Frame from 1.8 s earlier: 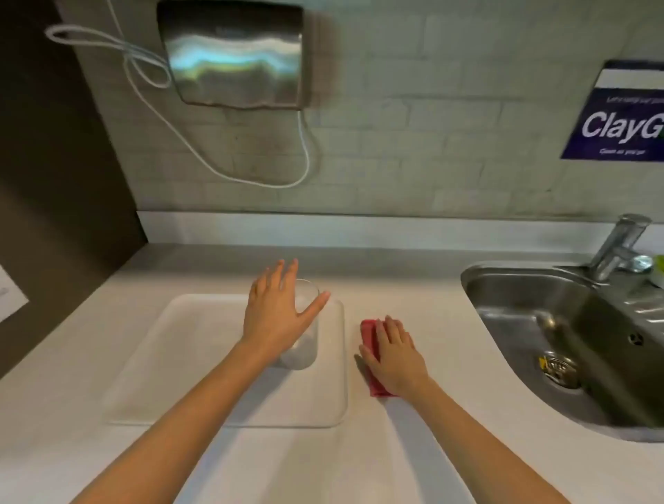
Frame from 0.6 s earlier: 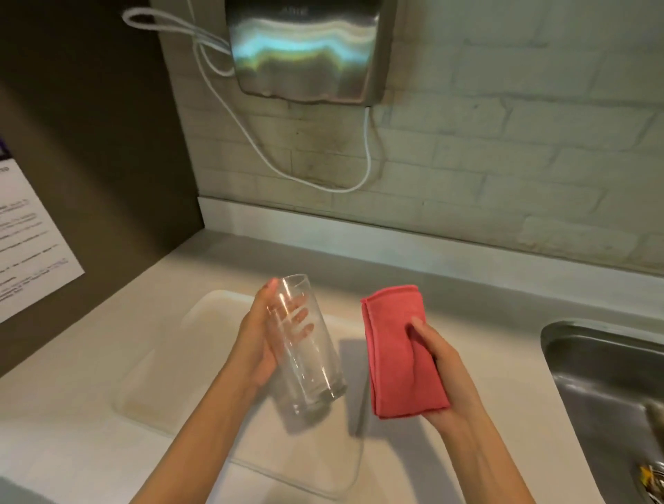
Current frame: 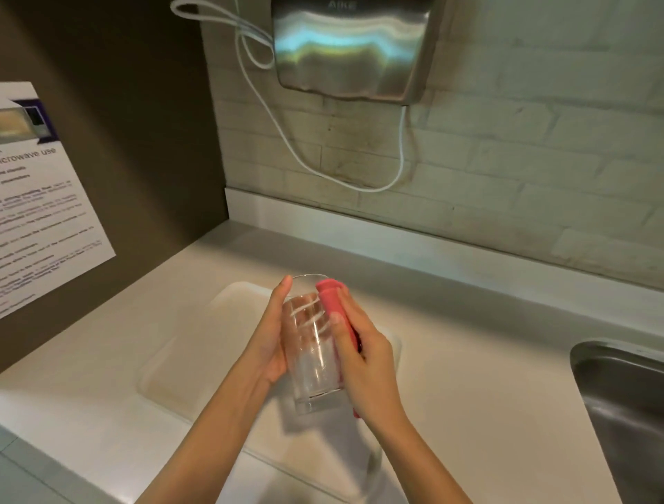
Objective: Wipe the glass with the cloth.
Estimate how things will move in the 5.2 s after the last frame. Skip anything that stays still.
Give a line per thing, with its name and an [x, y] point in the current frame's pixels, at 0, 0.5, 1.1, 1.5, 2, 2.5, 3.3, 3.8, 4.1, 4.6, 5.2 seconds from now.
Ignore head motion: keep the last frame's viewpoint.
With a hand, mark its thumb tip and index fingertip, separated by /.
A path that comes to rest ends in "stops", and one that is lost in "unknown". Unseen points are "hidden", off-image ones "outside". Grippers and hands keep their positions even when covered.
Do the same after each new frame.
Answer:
clear drinking glass: [314, 341] [309, 305] [321, 319] [318, 323] [319, 328] [319, 327] [341, 318] [317, 315] [323, 314] [325, 318] [342, 327]
red cloth: [338, 317] [328, 341] [352, 349] [329, 359] [331, 359] [326, 337] [345, 426] [352, 353] [337, 331] [334, 334] [360, 287]
left hand: [297, 274]/[324, 300] [297, 239]/[321, 264] [309, 252]/[336, 268] [304, 257]/[327, 276] [304, 260]/[326, 279] [306, 258]/[331, 278] [304, 250]/[333, 263] [296, 288]/[318, 292] [302, 287]/[339, 296] [303, 290]/[338, 298] [323, 296]/[354, 301]
right hand: [333, 312]/[331, 285] [341, 363]/[324, 338] [359, 358]/[352, 324] [347, 385]/[323, 357] [348, 388]/[324, 358] [344, 366]/[320, 338] [364, 365]/[332, 353] [354, 371]/[352, 332] [338, 338]/[335, 306] [335, 347]/[329, 321] [357, 300]/[353, 277]

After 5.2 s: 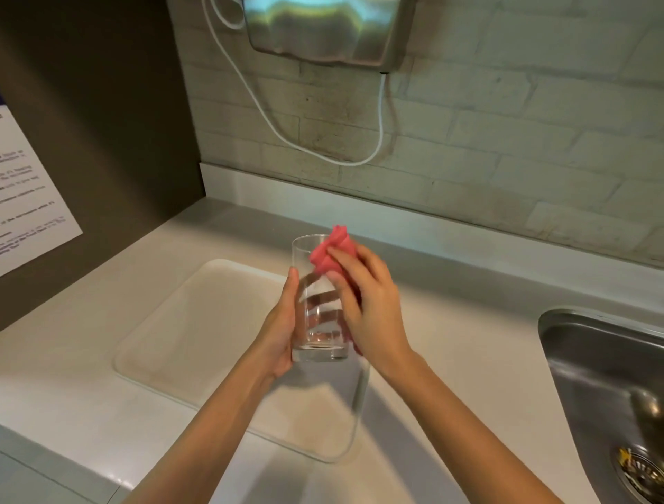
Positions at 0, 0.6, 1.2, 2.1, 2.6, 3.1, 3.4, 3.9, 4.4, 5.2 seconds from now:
clear drinking glass: [319, 298] [319, 295] [322, 287] [294, 278] [316, 295] [317, 303] [306, 293] [301, 289] [326, 289] [319, 307]
red cloth: [335, 257] [330, 255] [329, 377] [319, 321] [330, 245] [325, 249] [294, 318] [297, 318] [329, 387] [336, 266]
left hand: [299, 268]/[331, 273] [299, 265]/[334, 275] [297, 257]/[322, 255] [267, 246]/[299, 254] [292, 259]/[334, 262] [297, 264]/[335, 271] [298, 264]/[328, 273] [285, 261]/[313, 267] [299, 256]/[309, 262] [312, 266]/[334, 278]
right hand: [333, 270]/[328, 248] [330, 271]/[328, 247] [346, 318]/[324, 317] [320, 332]/[321, 296] [339, 237]/[333, 225] [322, 264]/[321, 249] [305, 327]/[296, 310] [302, 335]/[296, 313] [360, 331]/[335, 324] [326, 271]/[328, 256]

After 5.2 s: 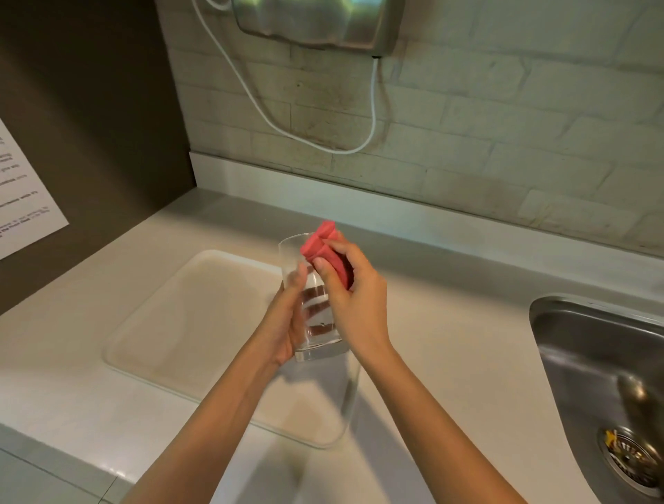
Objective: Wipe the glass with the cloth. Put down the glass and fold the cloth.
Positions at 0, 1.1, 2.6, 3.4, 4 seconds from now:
clear drinking glass: [312, 296] [290, 273] [313, 305] [313, 325] [313, 325]
red cloth: [328, 254] [305, 296] [409, 374] [432, 323] [430, 366]
left hand: [304, 254]/[327, 267] [266, 251]/[311, 272] [335, 312]/[312, 269] [450, 357]/[446, 315] [434, 351]/[427, 328]
right hand: [318, 259]/[320, 244] [321, 312]/[312, 290] [441, 337]/[406, 316] [446, 321]/[431, 325] [452, 351]/[449, 329]

